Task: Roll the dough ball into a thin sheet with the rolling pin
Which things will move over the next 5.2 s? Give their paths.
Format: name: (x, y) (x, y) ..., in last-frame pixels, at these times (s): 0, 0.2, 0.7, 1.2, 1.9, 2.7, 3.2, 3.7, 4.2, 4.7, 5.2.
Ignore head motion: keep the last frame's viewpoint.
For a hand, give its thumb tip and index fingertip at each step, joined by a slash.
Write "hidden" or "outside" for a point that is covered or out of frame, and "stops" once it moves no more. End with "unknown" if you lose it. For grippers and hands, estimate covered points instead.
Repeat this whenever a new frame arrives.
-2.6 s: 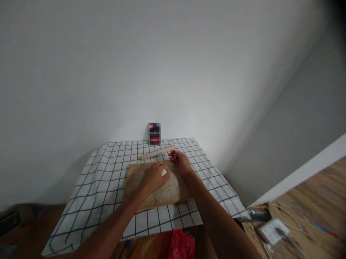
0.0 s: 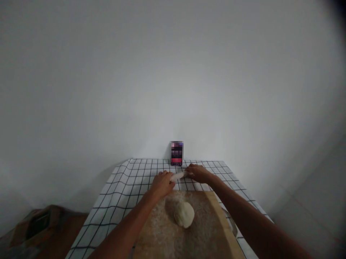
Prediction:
wooden rolling pin: (178, 176) (180, 174) (205, 185) (214, 183) (219, 178) (223, 177) (223, 179) (197, 194) (185, 206) (186, 212) (188, 222)
pale dough ball: (184, 214) (184, 214) (186, 215) (188, 212) (192, 206) hidden hidden (194, 231) stops
left hand: (173, 182)/(175, 178) (173, 179)/(175, 175) (185, 235)/(201, 212) (199, 216)/(196, 212) (201, 213)/(201, 211) (200, 207)/(197, 191) (212, 199)/(206, 182) (178, 175)/(179, 175) (175, 195)/(174, 201) (171, 200)/(175, 196) (172, 208)/(177, 203)
right hand: (189, 176)/(186, 173) (190, 176)/(189, 173) (216, 194)/(222, 197) (218, 195)/(221, 201) (222, 195)/(225, 200) (224, 195)/(227, 201) (226, 195)/(229, 203) (207, 203)/(222, 212) (191, 208)/(209, 217) (197, 198)/(207, 218) (202, 213)/(208, 229)

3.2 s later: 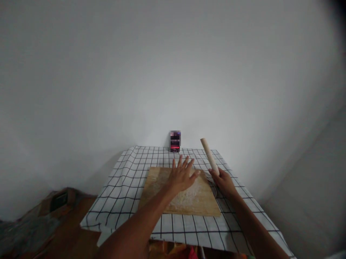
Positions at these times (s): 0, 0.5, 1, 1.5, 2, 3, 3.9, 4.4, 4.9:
wooden rolling pin: (210, 158) (188, 167) (177, 174) (178, 179) (179, 185) (182, 189) (183, 189) (184, 194) (182, 188)
left hand: (198, 169)/(196, 159) (170, 145)/(173, 148) (170, 166)/(170, 171) (167, 170)/(171, 169) (167, 175)/(172, 174) (178, 173)/(177, 179) (181, 177)/(182, 184) (182, 185)/(186, 181) (179, 179)/(178, 186)
right hand: (211, 169)/(214, 176) (194, 172)/(206, 179) (181, 173)/(195, 180) (188, 169)/(195, 184) (190, 179)/(194, 191) (190, 178)/(198, 194) (191, 179)/(197, 192) (193, 188)/(194, 199) (190, 179)/(197, 189)

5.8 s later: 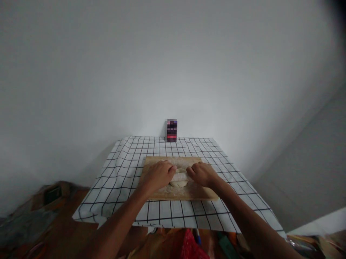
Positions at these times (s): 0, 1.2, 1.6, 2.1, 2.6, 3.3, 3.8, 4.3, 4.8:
wooden rolling pin: (179, 177) (175, 171) (175, 172) (176, 178) (178, 184) (172, 172) (174, 173) (173, 174) (175, 176)
left hand: (175, 167)/(173, 174) (173, 161)/(173, 164) (166, 160)/(167, 157) (165, 168)/(169, 162) (167, 178)/(169, 164) (177, 160)/(178, 164) (167, 159)/(167, 162) (169, 160)/(168, 162) (170, 162)/(170, 164)
right hand: (189, 168)/(193, 176) (187, 160)/(191, 169) (186, 162)/(192, 173) (188, 168)/(190, 178) (188, 182)/(188, 179) (182, 169)/(192, 171) (178, 163)/(188, 171) unknown

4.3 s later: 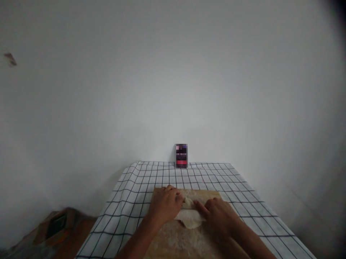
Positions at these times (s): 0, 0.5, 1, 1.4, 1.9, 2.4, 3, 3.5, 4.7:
wooden rolling pin: (187, 215) (189, 220) (187, 218) (188, 213) (188, 221) (189, 218) (189, 219) (189, 220) (190, 224)
left hand: (181, 195)/(180, 197) (183, 199)/(183, 201) (177, 198)/(181, 201) (177, 192)/(178, 196) (175, 197)/(179, 194) (175, 195)/(179, 194) (174, 200)/(179, 195) (175, 202)/(180, 197) (176, 210)/(181, 203)

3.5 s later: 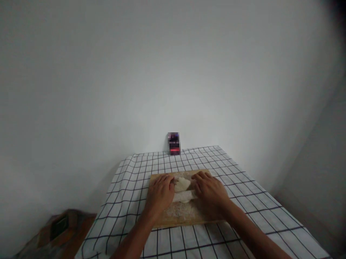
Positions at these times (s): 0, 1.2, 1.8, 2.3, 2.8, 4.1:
wooden rolling pin: (183, 196) (184, 198) (185, 198) (187, 208) (187, 209) (182, 205)
left hand: (170, 183)/(174, 179) (172, 189)/(175, 183) (172, 191)/(174, 181) (173, 202)/(175, 183) (172, 198)/(176, 184) (171, 187)/(174, 177)
right hand: (196, 182)/(193, 181) (198, 185)/(195, 185) (198, 187)/(196, 187) (195, 212)/(196, 201) (196, 210)/(200, 205) (187, 212)/(195, 210)

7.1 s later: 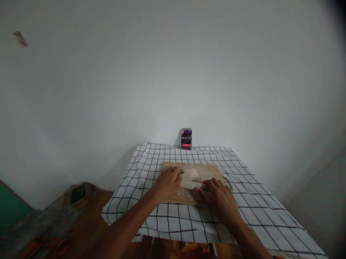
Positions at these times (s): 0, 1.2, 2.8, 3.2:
right hand: (197, 187)/(202, 185) (204, 172)/(200, 172) (201, 193)/(206, 188) (200, 196)/(205, 189)

